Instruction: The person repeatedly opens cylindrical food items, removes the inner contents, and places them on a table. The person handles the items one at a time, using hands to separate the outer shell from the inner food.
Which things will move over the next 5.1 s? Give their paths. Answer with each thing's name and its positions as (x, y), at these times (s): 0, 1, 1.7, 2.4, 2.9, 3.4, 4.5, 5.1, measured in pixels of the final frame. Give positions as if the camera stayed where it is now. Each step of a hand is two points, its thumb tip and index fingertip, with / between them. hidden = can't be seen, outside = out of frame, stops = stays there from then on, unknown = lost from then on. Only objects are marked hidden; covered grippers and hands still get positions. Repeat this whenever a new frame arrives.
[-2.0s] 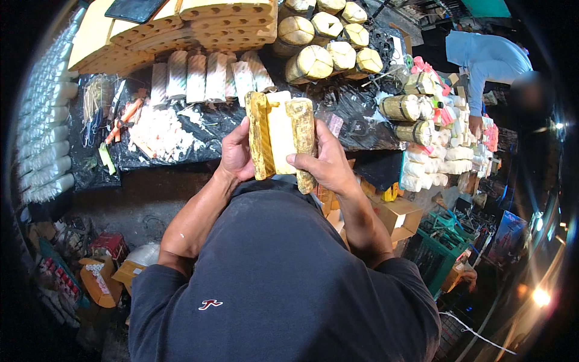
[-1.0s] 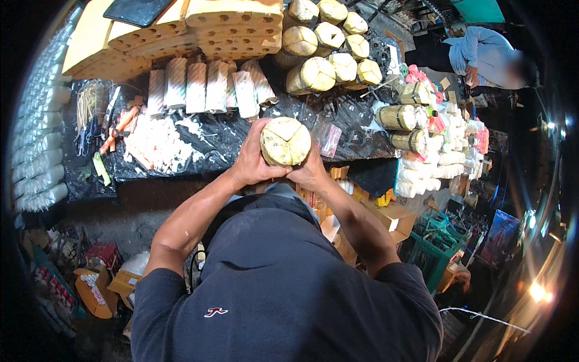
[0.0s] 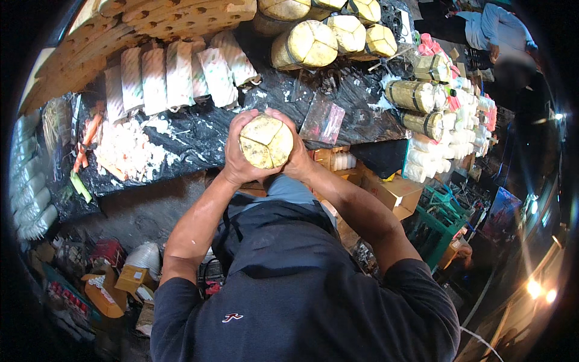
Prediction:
yellowish three-part cylindrical mold: (266, 142) (266, 155) (256, 156) (242, 174) (260, 170) (257, 165) (249, 157) (221, 175)
left hand: (284, 164)/(251, 116) (275, 136)/(277, 133) (282, 174)/(261, 133) (229, 169)/(243, 141) (282, 203)/(251, 139) (294, 202)/(256, 145) (277, 195)/(251, 141) (220, 200)/(229, 149)
right hand: (259, 160)/(275, 115) (256, 163)/(252, 143) (255, 192)/(277, 128) (248, 201)/(264, 133) (268, 218)/(291, 138) (263, 212)/(282, 134) (253, 205)/(282, 139) (326, 89)/(335, 75)

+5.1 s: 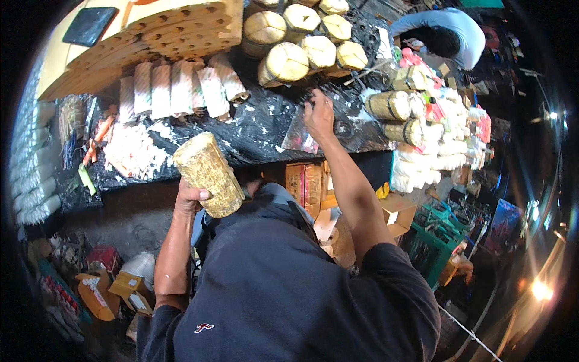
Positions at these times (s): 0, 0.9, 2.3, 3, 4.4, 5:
yellowish three-part cylindrical mold: (209, 174) (191, 206) (237, 191) (234, 161) (264, 136) (264, 136)
black rubber band: (310, 98) (217, 181) (260, 178) (233, 129) hidden hidden
black rubber band: hidden hidden hidden hidden (328, 153) (263, 140)
left hand: (206, 193)/(217, 153) (208, 222)/(215, 175) (239, 209)/(256, 180) (233, 154)/(245, 149) (269, 197)/(266, 168) (245, 148)/(239, 131)
right hand: (305, 103)/(312, 90) (208, 195)/(209, 159) (259, 180)/(239, 164) (271, 177)/(270, 151) (321, 155)/(322, 149) (281, 141)/(290, 126)

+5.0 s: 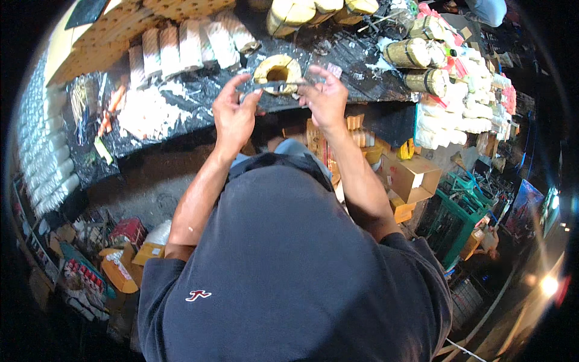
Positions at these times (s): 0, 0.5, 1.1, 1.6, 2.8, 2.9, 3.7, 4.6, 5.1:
yellowish three-part cylindrical mold: (278, 75) (278, 75) (278, 75) (275, 90) (360, 38) stops
yellowish cylindrical mold with white filling: (407, 52) (407, 52) (407, 52) (407, 52) (407, 52) (407, 52) (405, 57) (266, 88) (277, 87)
black rubber band: (279, 84) (277, 61) hidden hidden hidden hidden hidden hidden hidden
left hand: (259, 91)/(253, 77) (260, 71)/(264, 65) (250, 75)/(253, 79) (249, 79)/(244, 71) (314, 71)/(316, 53) (333, 67)/(336, 50) (328, 72)/(322, 50) (273, 110)/(255, 65) (275, 107)/(262, 65)
right hand: (297, 85)/(307, 71) (290, 64)/(287, 65) (286, 61)/(291, 72) (278, 64)/(290, 71) (343, 51)/(373, 35) (340, 46)/(370, 34) (406, 73)/(411, 49) (267, 74)/(272, 65) (294, 69)/(289, 73)

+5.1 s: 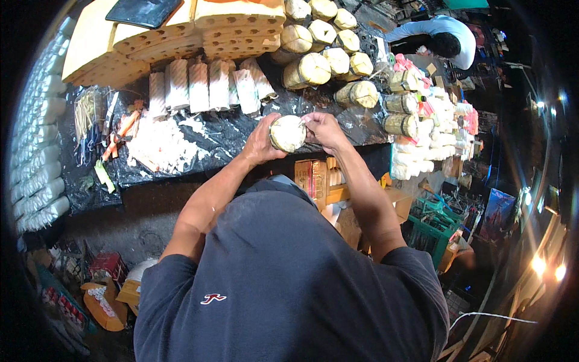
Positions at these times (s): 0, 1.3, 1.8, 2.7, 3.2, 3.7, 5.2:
yellowish cylindrical mold with white filling: (288, 134) (284, 129) (283, 130) (259, 144) (258, 147) (261, 142) (292, 129)
black rubber band: (299, 134) (295, 110) (311, 120) hidden hidden hidden hidden
left hand: (284, 151)/(277, 114) (286, 146)/(274, 113) (274, 148)/(295, 116) (262, 145)/(242, 144) (257, 150)/(240, 146) (253, 163)/(237, 134) (296, 146)/(297, 109)
right hand: (303, 120)/(298, 122) (298, 103)/(300, 96) (310, 120)/(314, 115) (281, 130)/(282, 129) (282, 128)/(286, 127) (295, 117)/(296, 111) (326, 137)/(329, 130)

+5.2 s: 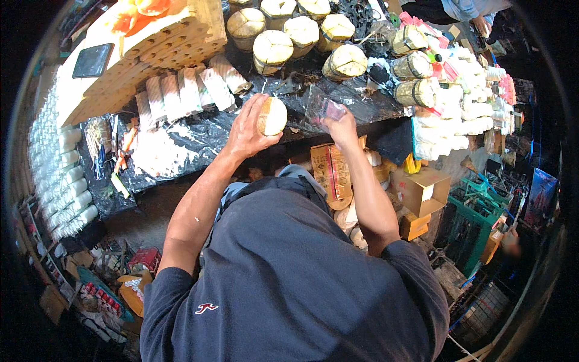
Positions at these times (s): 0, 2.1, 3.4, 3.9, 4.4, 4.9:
yellowish cylindrical mold with white filling: (270, 117) (285, 120) (283, 107) (285, 106) (284, 106) (278, 108)
flat scraper with pink grip: (325, 108) (328, 121) (312, 130) (313, 124) (316, 123) (330, 98)
left hand: (279, 134)/(268, 95) (279, 141)/(282, 94) (285, 126)/(284, 85) (295, 125)/(282, 82) (291, 123)/(276, 83) (288, 125)/(272, 87)
right hand: (321, 118)/(326, 110) (322, 125)/(327, 119) (312, 136)/(317, 130) (312, 131)/(316, 130) (316, 128)/(321, 127) (302, 125)/(313, 90)

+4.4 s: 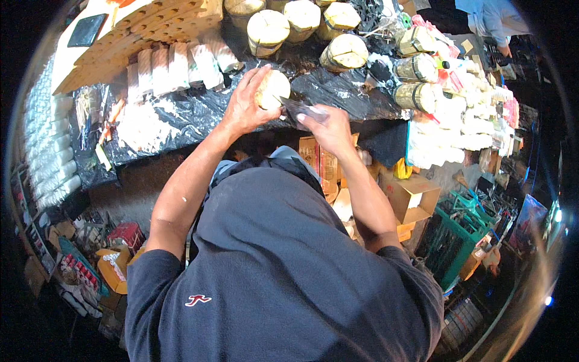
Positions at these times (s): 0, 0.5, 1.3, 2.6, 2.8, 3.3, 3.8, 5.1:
yellowish cylindrical mold with white filling: (271, 91) (265, 92) (264, 99) (250, 130) (248, 129) (237, 120) (250, 107) (242, 113)
flat scraper with pink grip: (303, 111) (322, 88) stops
yellow ridged mold segment: hidden hidden hidden (267, 107) (277, 92) (287, 87) stops
left hand: (277, 109)/(266, 65) (274, 111)/(261, 69) (259, 120)/(264, 76) (245, 98)/(260, 101) (235, 98)/(250, 97) (216, 102)/(235, 95) (244, 96)/(246, 92) (219, 94)/(244, 96)
right hand: (303, 117)/(309, 117) (289, 112)/(305, 77) (269, 121)/(280, 87) (272, 131)/(265, 100) (300, 92)/(281, 83) (305, 93)/(311, 102) (257, 101)/(260, 94) (358, 95)/(376, 100)

